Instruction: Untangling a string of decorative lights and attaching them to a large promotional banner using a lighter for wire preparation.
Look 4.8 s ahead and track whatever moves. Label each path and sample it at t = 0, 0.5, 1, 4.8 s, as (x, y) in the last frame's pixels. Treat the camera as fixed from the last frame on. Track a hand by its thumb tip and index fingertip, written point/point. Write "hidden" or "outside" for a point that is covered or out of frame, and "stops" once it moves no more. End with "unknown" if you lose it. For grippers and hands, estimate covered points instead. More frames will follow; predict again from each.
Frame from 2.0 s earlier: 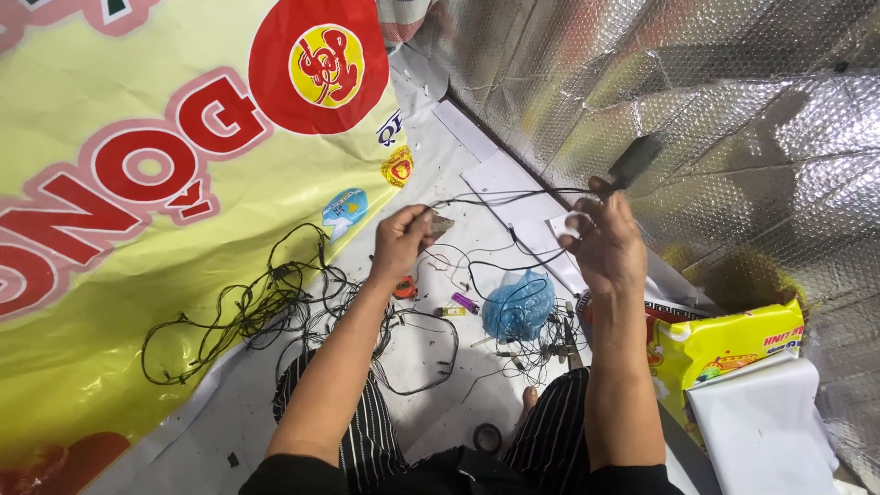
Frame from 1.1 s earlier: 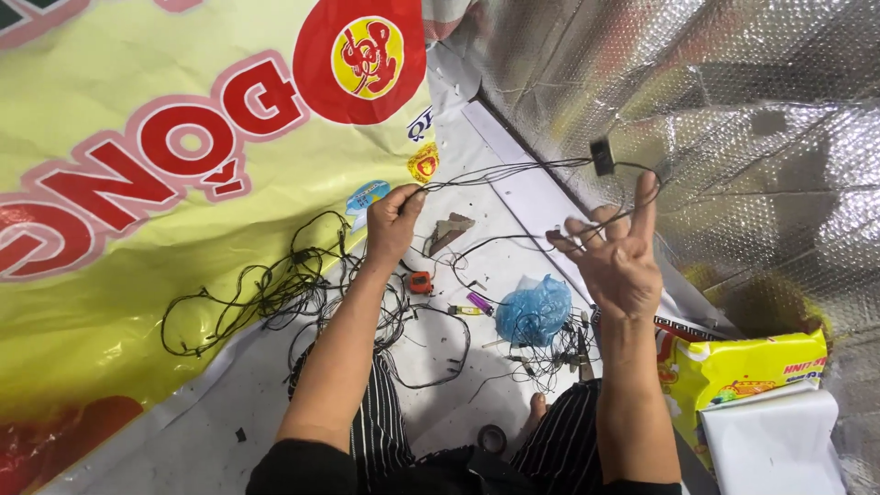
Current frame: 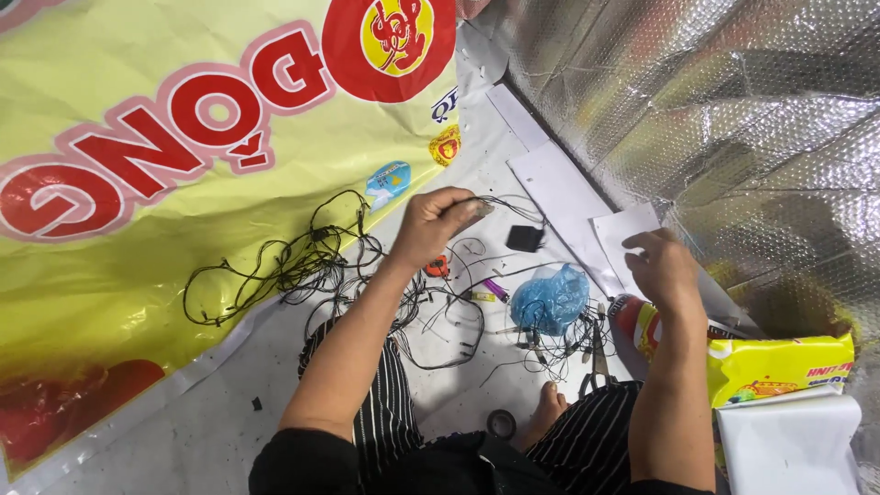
black wire string with power adapter: (525, 216) (542, 229) (516, 222) (322, 141)
left hand: (475, 207)/(483, 206) (521, 219)/(526, 222) (498, 218)/(503, 219) (258, 33)/(261, 27)
right hand: (632, 261)/(627, 250) (481, 295)/(481, 278) (512, 267)/(508, 266) (809, 180)/(804, 177)

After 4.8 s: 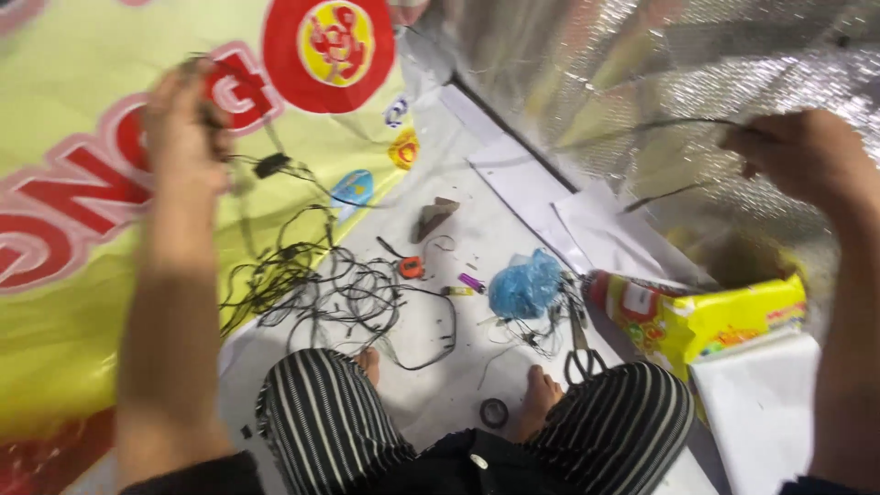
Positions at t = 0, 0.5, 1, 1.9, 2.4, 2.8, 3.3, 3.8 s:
black wire string with power adapter: (275, 162) (349, 177) (455, 198) (474, 226) (478, 237) (480, 238) (482, 240) (480, 251)
left hand: (197, 64)/(200, 59) (299, 118)/(308, 104) (413, 172)/(401, 145) (470, 233)/(453, 186) (489, 259)/(478, 212) (493, 274)/(477, 212) (484, 258)/(464, 198) (478, 252)/(469, 198)

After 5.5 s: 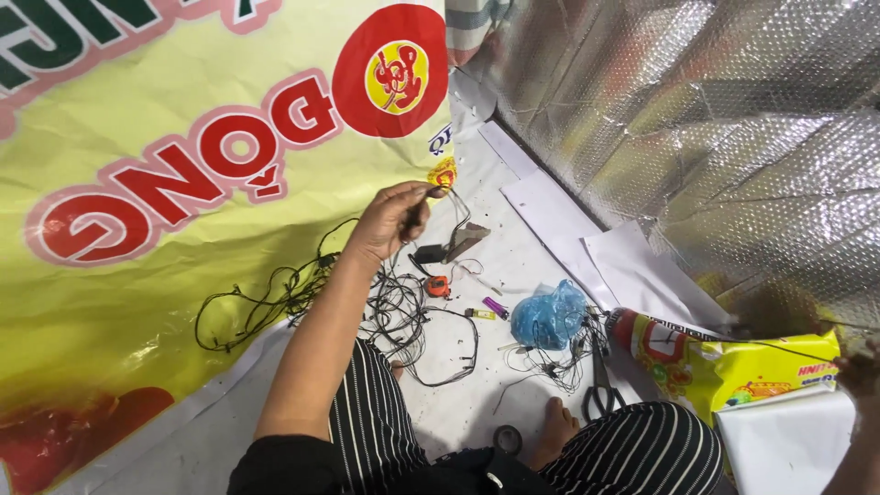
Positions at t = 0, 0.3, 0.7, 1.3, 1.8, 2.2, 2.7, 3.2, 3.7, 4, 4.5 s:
black wire string with power adapter: (454, 220) (476, 232) (504, 271) (551, 259) (568, 259) (563, 246) (538, 243) (531, 259) (511, 251) (493, 258) (486, 217)
left hand: (422, 192)/(438, 191) (441, 198)/(475, 215) (485, 223)/(514, 264) (474, 243)/(512, 287) (506, 264)/(550, 290) (483, 257)/(506, 283) (425, 231)/(439, 251) (399, 223)/(399, 233) (375, 205)/(379, 216) (370, 202)/(376, 213) (351, 165)/(358, 176)
right hand: outside/(867, 332) (802, 339)/(844, 336) (510, 284)/(509, 226) (573, 201)/(557, 194) (592, 190)/(579, 186) (649, 182)/(638, 177) (656, 247)/(651, 236) (679, 304)/(675, 296) (692, 291)/(684, 289) (676, 270)/(662, 263) (629, 259)/(624, 230)

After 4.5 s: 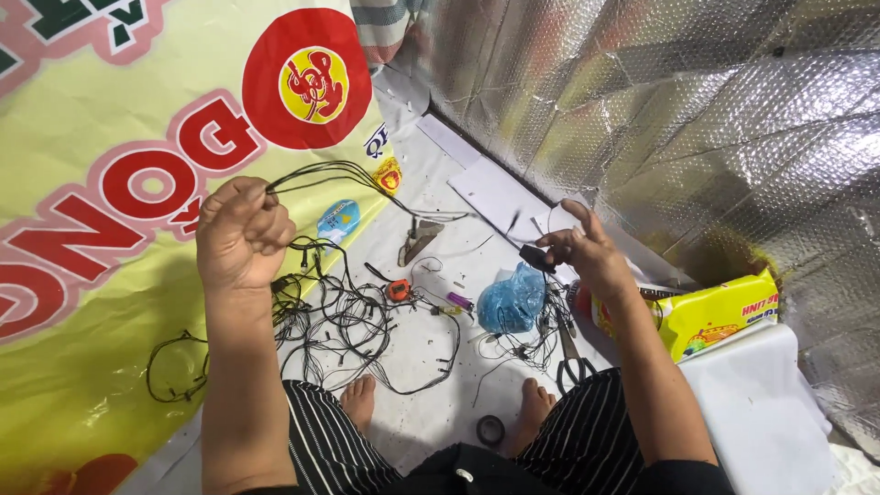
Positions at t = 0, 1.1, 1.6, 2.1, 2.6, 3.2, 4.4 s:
black wire string with power adapter: (419, 214) (405, 242) (460, 258) (475, 260) (476, 258) (453, 219) (511, 276)
left hand: (257, 187)/(267, 197) (253, 194)/(257, 203) (386, 227)/(390, 235) (454, 240)/(460, 247) (430, 219)/(440, 227) (311, 192)/(321, 196) (371, 344)/(380, 339)
right hand: (573, 230)/(565, 201) (560, 276)/(545, 268) (580, 292)/(577, 277) (536, 316)/(523, 275) (496, 304)/(485, 294) (597, 223)/(584, 218) (612, 209)/(595, 204)

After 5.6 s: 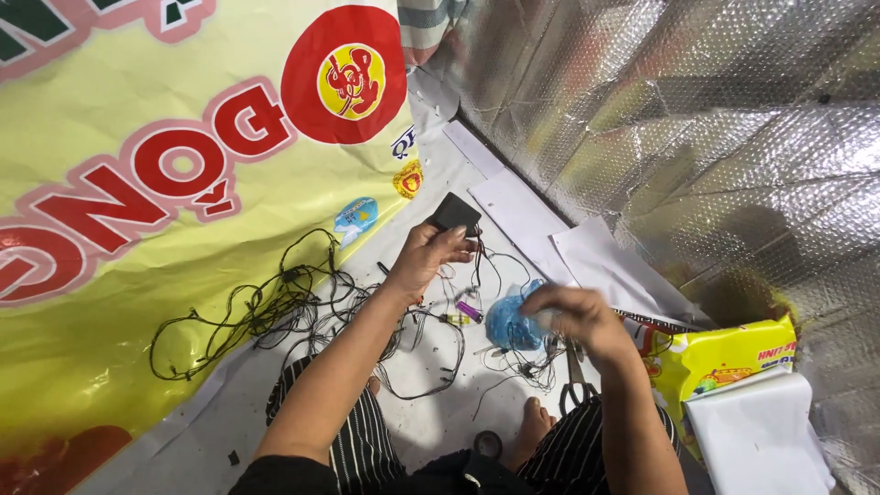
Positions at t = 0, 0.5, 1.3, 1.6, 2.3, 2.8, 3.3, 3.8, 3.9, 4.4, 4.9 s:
black wire string with power adapter: (481, 254) (490, 257) (523, 250) (543, 224) (571, 224) (588, 225) (580, 231) (549, 256) (534, 266) (503, 287) (504, 278)
left hand: (461, 233)/(466, 224) (483, 240)/(481, 234) (537, 244)/(531, 215) (491, 217)/(490, 196) (475, 245)/(507, 274) (468, 275)/(474, 270) (437, 248)/(445, 247) (428, 249)/(432, 256) (435, 254)/(437, 261) (445, 267)/(442, 269) (469, 257)/(466, 265)
right hand: (536, 319)/(523, 306) (500, 287)/(494, 288) (515, 268)/(524, 267) (552, 230)/(531, 242) (724, 142)/(692, 134) (826, 129)/(789, 115) (802, 146)/(769, 141) (698, 222)/(682, 219) (667, 240)/(648, 246) (595, 307)/(591, 309) (581, 293)/(588, 297)

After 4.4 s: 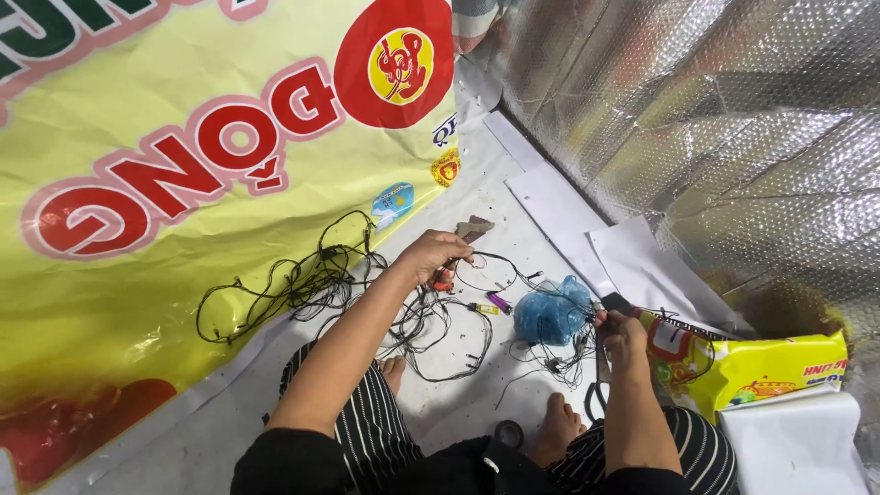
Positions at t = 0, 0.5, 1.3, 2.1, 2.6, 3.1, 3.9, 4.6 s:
black wire string with power adapter: (525, 278) (527, 268) (525, 269) (561, 242) (562, 249) (555, 268) (508, 259) (511, 259)
left hand: (471, 250)/(468, 252) (497, 242)/(493, 250) (530, 256)/(522, 262) (500, 246)/(518, 270) (487, 258)/(496, 260) (487, 254)/(491, 256) (494, 249)/(498, 254) (487, 253)/(486, 260)
right hand: (615, 308)/(610, 309) (602, 291)/(608, 297) (523, 278)/(525, 268) (643, 221)/(644, 219) (644, 240)/(645, 239) (603, 300)/(604, 244) (515, 271)/(513, 247) (530, 266)/(524, 260)

